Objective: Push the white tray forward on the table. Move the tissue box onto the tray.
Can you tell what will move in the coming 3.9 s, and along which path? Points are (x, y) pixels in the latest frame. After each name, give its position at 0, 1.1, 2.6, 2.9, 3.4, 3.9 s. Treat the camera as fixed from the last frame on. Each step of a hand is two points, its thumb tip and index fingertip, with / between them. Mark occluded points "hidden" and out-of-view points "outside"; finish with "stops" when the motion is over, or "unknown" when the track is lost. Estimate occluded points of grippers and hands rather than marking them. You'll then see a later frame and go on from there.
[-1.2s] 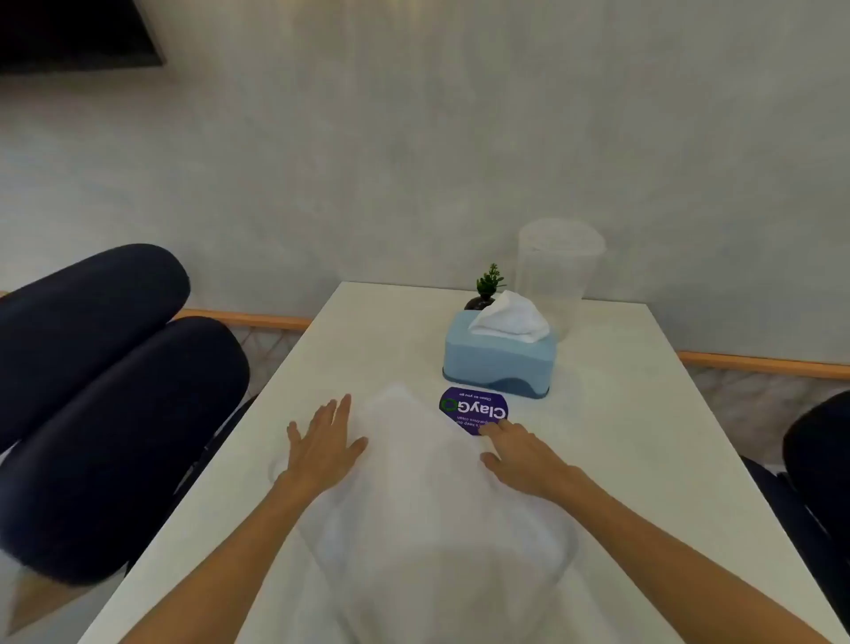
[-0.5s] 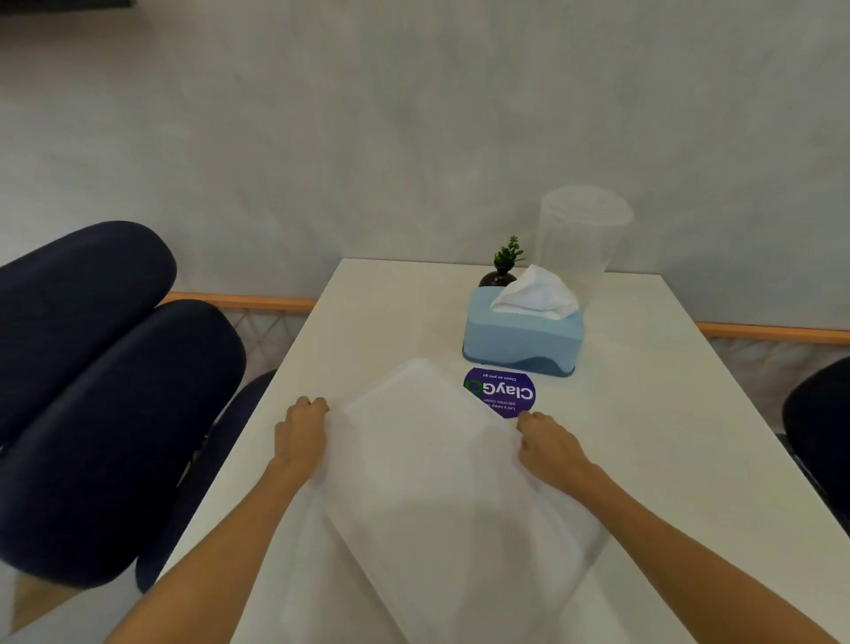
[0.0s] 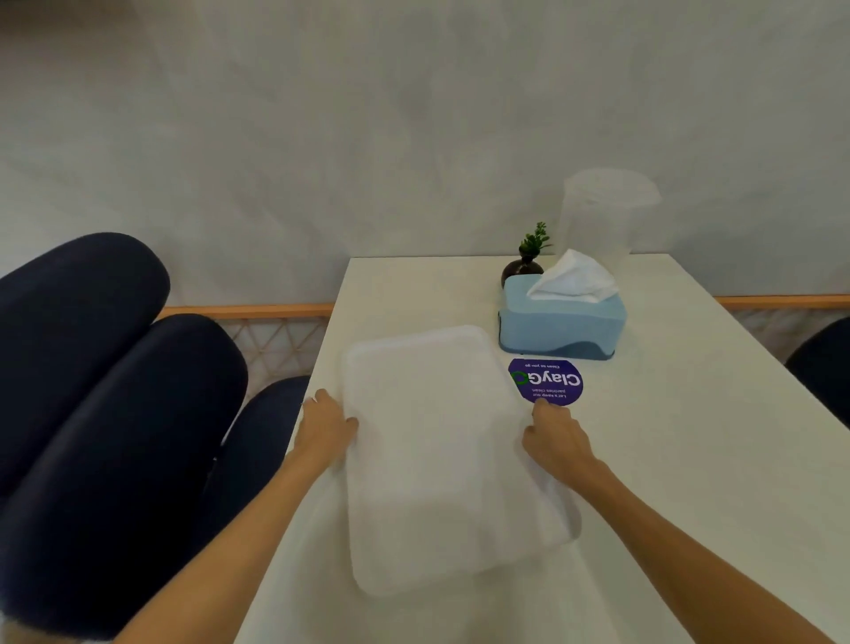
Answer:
white tray: (445, 445) (404, 429) (399, 443) stops
light blue tissue box: (562, 313) (562, 313) (562, 313) (562, 313) (562, 312) (508, 266)
left hand: (352, 417)/(328, 406) (306, 417)/(305, 417) (419, 340)/(407, 318) (509, 320)/(481, 296) (552, 318)/(526, 293) (492, 277)/(467, 244)
right hand: (530, 430)/(536, 415) (480, 430)/(491, 424) (585, 347)/(589, 338) (624, 323)/(639, 319) (609, 304)/(606, 302) (555, 269)/(560, 250)

